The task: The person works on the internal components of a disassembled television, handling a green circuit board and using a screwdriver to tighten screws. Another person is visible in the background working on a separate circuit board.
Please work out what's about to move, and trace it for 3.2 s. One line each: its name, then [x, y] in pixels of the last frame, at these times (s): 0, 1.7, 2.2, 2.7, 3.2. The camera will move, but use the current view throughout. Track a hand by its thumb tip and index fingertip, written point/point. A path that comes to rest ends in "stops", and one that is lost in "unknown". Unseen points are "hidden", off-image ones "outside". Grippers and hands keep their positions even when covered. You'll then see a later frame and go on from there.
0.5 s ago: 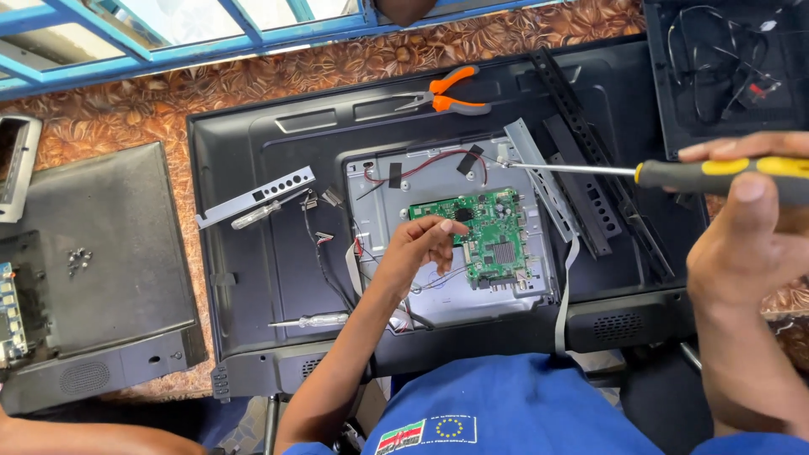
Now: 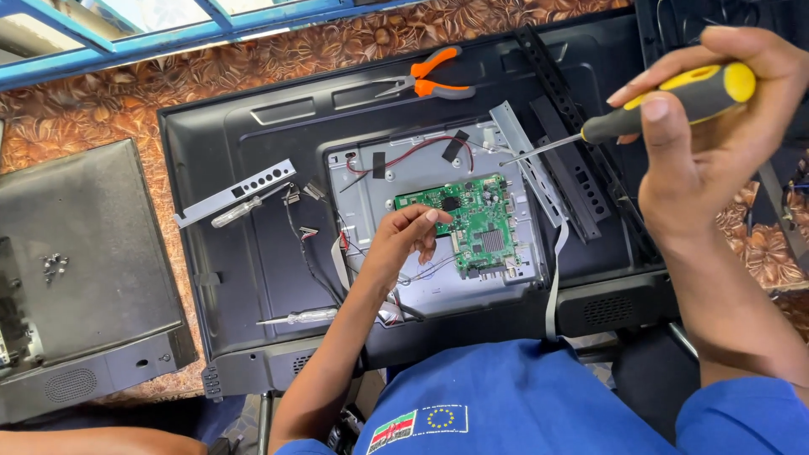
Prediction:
yellow and black screwdriver: [613, 126] hidden hidden [540, 149] [541, 151]
left hand: [435, 213]/[449, 222] [429, 224]/[437, 221] [438, 219]/[445, 217] [421, 236]/[435, 233] [419, 240]/[429, 238]

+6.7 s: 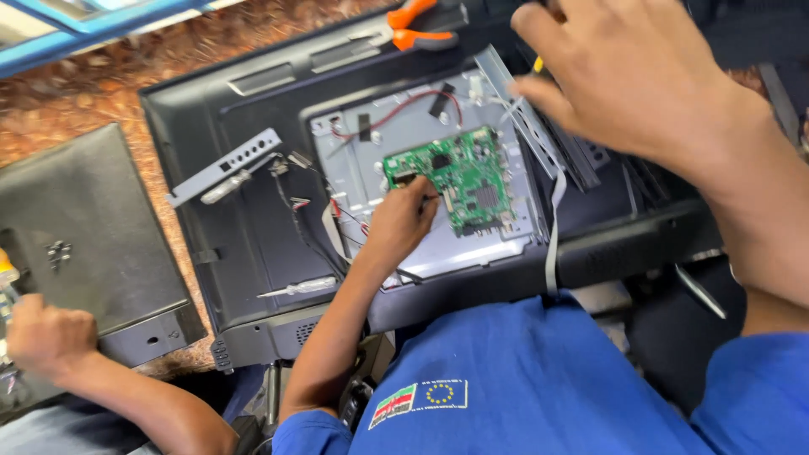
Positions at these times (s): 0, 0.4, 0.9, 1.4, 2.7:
yellow and black screwdriver: [537, 67] [531, 89] [533, 86] [516, 80] [517, 85]
right hand: [533, 99]/[513, 23] [525, 66]/[575, 47] [527, 64]/[572, 37] [527, 74]/[506, 30] [530, 68]/[512, 35]

